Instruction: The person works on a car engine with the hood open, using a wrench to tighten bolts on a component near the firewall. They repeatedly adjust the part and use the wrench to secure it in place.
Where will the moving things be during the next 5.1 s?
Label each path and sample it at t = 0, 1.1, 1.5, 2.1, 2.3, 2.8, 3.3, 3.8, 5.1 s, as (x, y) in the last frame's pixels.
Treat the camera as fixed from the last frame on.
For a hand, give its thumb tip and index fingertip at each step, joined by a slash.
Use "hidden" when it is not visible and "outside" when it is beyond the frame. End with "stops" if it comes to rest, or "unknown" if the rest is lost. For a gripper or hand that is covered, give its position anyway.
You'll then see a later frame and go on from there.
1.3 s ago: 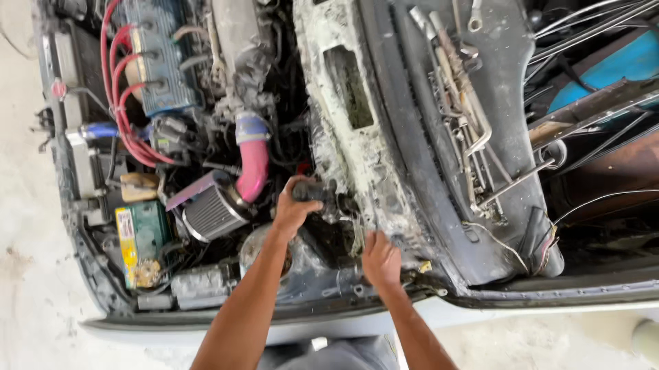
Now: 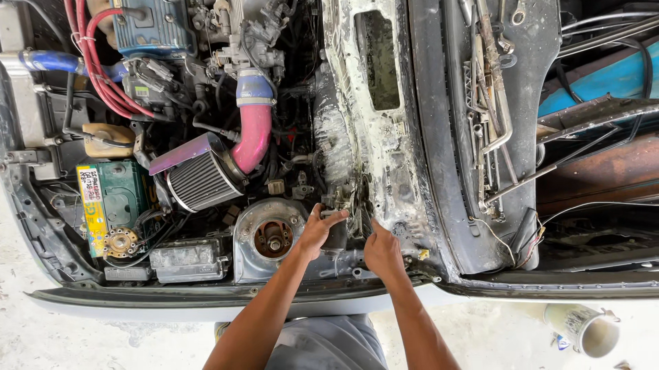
black wiper motor with metal gearbox: (336, 226) (335, 223) (339, 228) (343, 230) (342, 233) (339, 232) (329, 210) (340, 225) (343, 226)
slim metal wrench: (374, 220) (374, 221) (373, 216) (375, 217) (375, 213) (369, 219) (382, 234) (376, 214) (387, 244)
left hand: (361, 213)/(336, 207) (360, 192)/(333, 204) (366, 208)/(335, 207) (367, 224)/(332, 209) (366, 226)/(337, 209) (362, 215)/(333, 209) (346, 181)/(338, 194) (365, 200)/(345, 211) (373, 191)/(336, 203)
right hand: (375, 237)/(370, 220) (370, 255)/(376, 225) (378, 238)/(373, 220) (380, 224)/(377, 220) (386, 217)/(381, 216) (369, 240)/(372, 232) (374, 251)/(378, 238) (381, 233)/(378, 220) (375, 257)/(380, 248)

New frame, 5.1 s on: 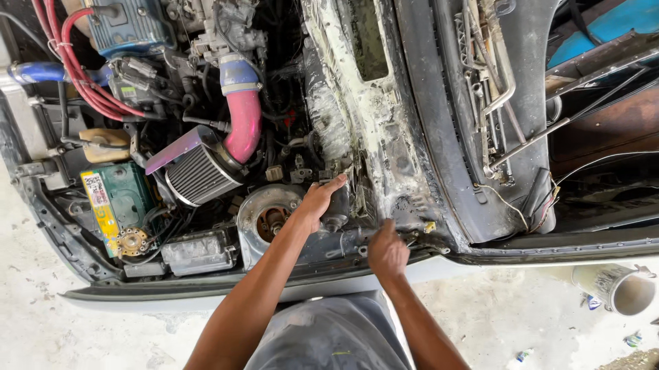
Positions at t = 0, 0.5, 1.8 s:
black wiper motor with metal gearbox: (336, 206) (352, 214) (351, 216)
slim metal wrench: (390, 219) (426, 214) (370, 211)
left hand: (360, 166)/(329, 182) (373, 205)/(331, 190) (365, 184)/(330, 179)
right hand: (379, 233)/(383, 223) (416, 204)/(409, 205) (369, 233)/(374, 210)

